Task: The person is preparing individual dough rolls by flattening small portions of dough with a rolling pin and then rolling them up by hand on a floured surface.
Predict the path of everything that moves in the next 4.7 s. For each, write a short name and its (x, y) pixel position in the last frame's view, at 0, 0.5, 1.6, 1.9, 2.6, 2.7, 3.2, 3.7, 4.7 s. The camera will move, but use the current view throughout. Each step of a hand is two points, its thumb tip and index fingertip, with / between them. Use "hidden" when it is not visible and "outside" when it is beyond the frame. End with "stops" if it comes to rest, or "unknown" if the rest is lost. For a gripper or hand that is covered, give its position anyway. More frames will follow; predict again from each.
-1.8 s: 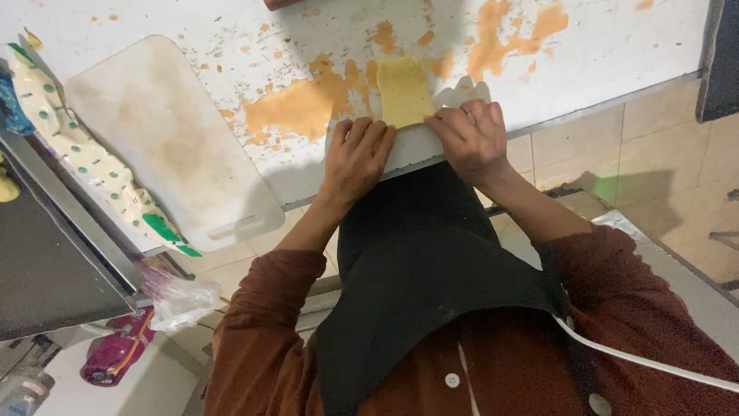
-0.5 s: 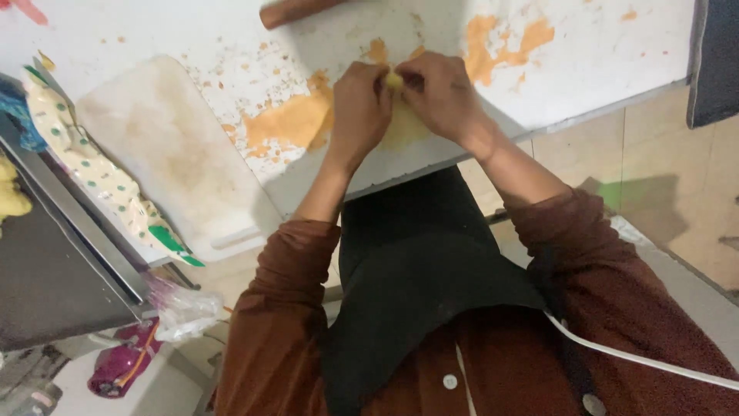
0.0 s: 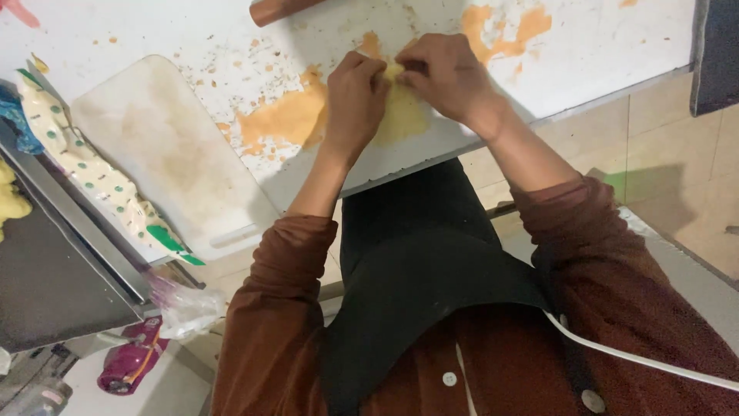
yellow dough piece: (401, 104) (399, 104) (397, 106) (397, 101) (398, 109) (397, 102) (398, 103) (396, 111) (402, 133)
left hand: (379, 81)/(387, 71) (376, 72)/(386, 75) (374, 105)/(371, 102) (400, 122)/(404, 113) (396, 142)/(402, 121) (396, 142)/(402, 119) (388, 137)/(398, 119) (393, 149)/(401, 125) (377, 148)/(378, 144)
right hand: (400, 73)/(399, 67) (394, 71)/(390, 46) (421, 101)/(420, 94) (402, 121)/(397, 110) (405, 140)/(400, 115) (405, 139)/(399, 111) (405, 131)/(401, 113) (405, 147)/(404, 124) (424, 138)/(427, 138)

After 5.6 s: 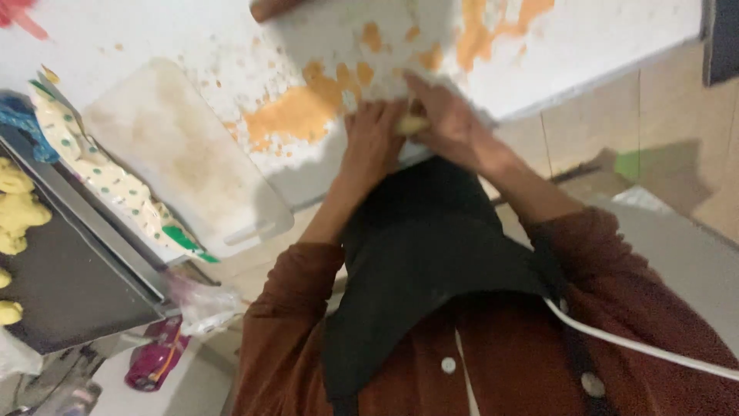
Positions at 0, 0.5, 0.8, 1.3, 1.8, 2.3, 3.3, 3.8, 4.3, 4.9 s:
yellow dough piece: (412, 124) (411, 133) (406, 139) (469, 94) outside outside outside stops
yellow dough piece: (9, 312) (9, 312) (9, 312) (9, 312) (9, 312) (9, 312) (9, 312) (9, 312) outside outside
left hand: (398, 144)/(401, 114) (396, 133)/(407, 114) (397, 144)/(406, 115) (388, 117)/(378, 79) (402, 110)/(395, 70) (469, 83)/(448, 50) (405, 126)/(386, 97) (112, 278)/(103, 270) (1, 309)/outside outside
right hand: (404, 143)/(404, 89) (413, 124)/(396, 91) (408, 133)/(393, 103) (453, 116)/(470, 74) (460, 111)/(455, 107) outside outside (540, 73)/(542, 50) (312, 125)/(309, 91) (338, 175)/(340, 138)

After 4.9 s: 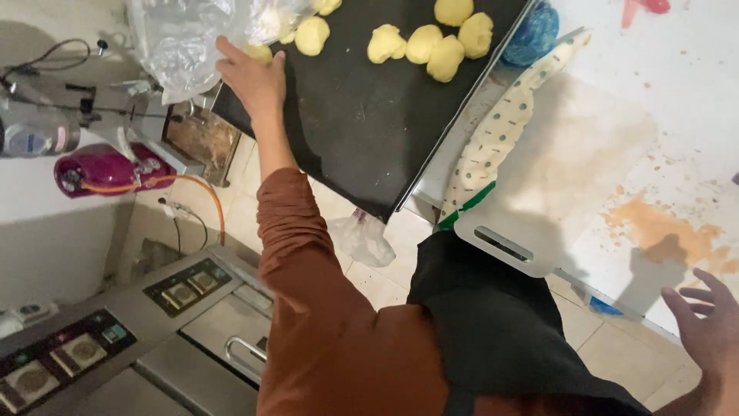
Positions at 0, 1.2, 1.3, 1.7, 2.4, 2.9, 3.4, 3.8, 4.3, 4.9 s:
yellow dough piece: (259, 54) (663, 296) (690, 323) outside outside outside outside outside outside outside
yellow dough piece: (312, 35) hidden hidden (564, 172) (678, 237) stops
wooden rolling pin: (736, 178) (736, 178) (736, 178) (736, 178) (736, 178) (736, 178) (736, 178) (736, 178) (707, 279) (728, 270)
left hand: (279, 51)/(224, 38) (638, 202)/(672, 173) (638, 209)/(672, 180) (578, 195)/(581, 156) (710, 291)/(731, 235) (720, 291)/outside (730, 270)/outside outside outside outside
right hand: (667, 289)/(694, 271) (688, 294)/(668, 269) (697, 317)/(682, 292) outside outside outside outside outside outside outside

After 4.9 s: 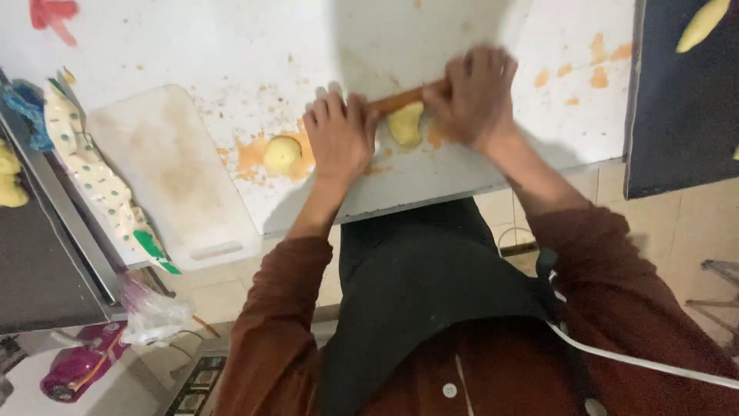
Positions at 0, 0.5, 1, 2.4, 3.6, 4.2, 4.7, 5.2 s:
yellow dough piece: (405, 122) (443, 116) (396, 133) (393, 106) (399, 146) (397, 152) stops
wooden rolling pin: (404, 101) (423, 97) (387, 107) (346, 95) stops
left hand: (372, 101)/(352, 84) (383, 159)/(373, 147) (366, 177)/(370, 167) (385, 125)/(385, 120) (399, 193)/(404, 172) (392, 196)/(396, 177) (389, 133)/(388, 133) (386, 135)/(384, 142)
right hand: (428, 80)/(459, 60) (423, 125)/(470, 69) (388, 130)/(391, 122) (398, 129)/(407, 121) (415, 196)/(406, 177) (407, 200)/(406, 192) (406, 136)/(405, 127) (406, 136)/(411, 127)

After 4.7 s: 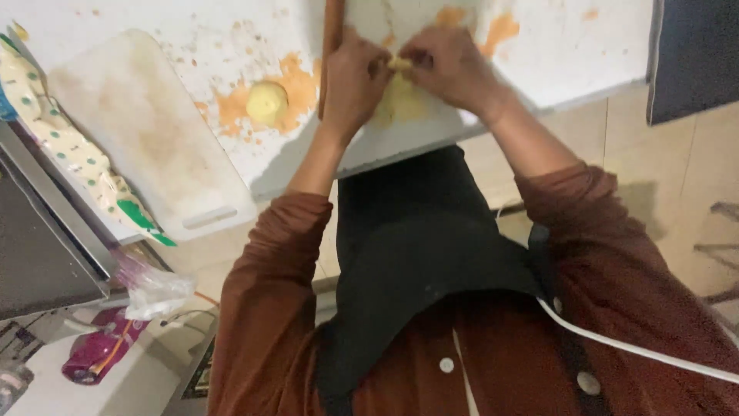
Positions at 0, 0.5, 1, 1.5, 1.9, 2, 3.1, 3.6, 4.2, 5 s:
yellow dough piece: (402, 92) (403, 98) (400, 96) (403, 103) (406, 101) (406, 98) (406, 106) (407, 100) (406, 107) (402, 129)
left hand: (389, 77)/(389, 76) (386, 78)/(384, 86) (387, 113)/(389, 111) (376, 103)/(374, 90) (409, 123)/(414, 114) (408, 125)/(412, 113) (398, 130)/(403, 121) (401, 128)/(404, 118) (401, 145)/(413, 122) (392, 135)/(384, 121)
right hand: (409, 79)/(407, 68) (408, 79)/(413, 67) (428, 109)/(416, 102) (427, 90)/(431, 83) (411, 115)/(412, 112) (410, 122)/(410, 110) (420, 132)/(418, 117) (427, 127)/(418, 113) (409, 140)/(411, 121) (426, 138)/(438, 121)

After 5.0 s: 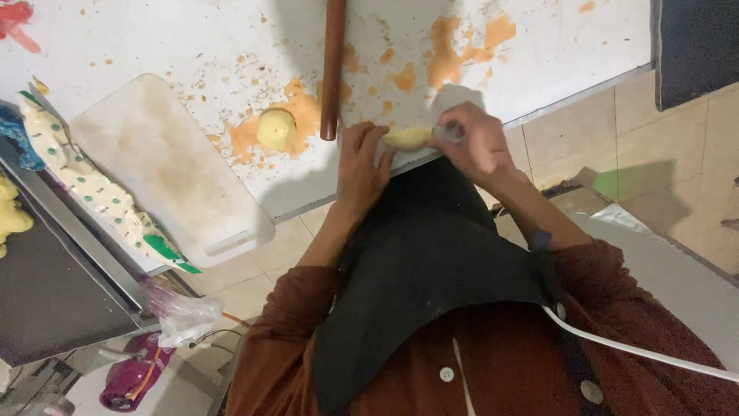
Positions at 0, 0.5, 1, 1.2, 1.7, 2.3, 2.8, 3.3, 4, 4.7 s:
yellow dough piece: (408, 138) (413, 145) (419, 120) (420, 135) (420, 109) (588, 34) outside outside hidden hidden
yellow dough piece: (276, 129) (276, 129) (276, 129) (276, 129) (276, 129) (276, 129) (276, 129) (276, 129) (276, 129) (392, 93)
wooden rolling pin: (335, 47) (335, 47) (335, 47) (335, 47) (335, 47) (335, 47) (335, 47) (335, 47) (341, 47) (493, 94)
left hand: (398, 145)/(388, 132) (410, 158)/(414, 128) (411, 136)/(408, 109) (409, 128)/(417, 116) (402, 125)/(413, 82) (381, 136)/(368, 94) (447, 94)/(435, 60) (423, 101)/(406, 66) (260, 159)/(224, 132) (416, 117)/(361, 76)
right hand: (432, 143)/(442, 126) (414, 152)/(411, 118) (420, 143)/(429, 94) (417, 134)/(415, 95) (425, 129)/(420, 66) (393, 122)/(394, 119) outside outside (289, 102)/(322, 48) (458, 179)/(486, 124)

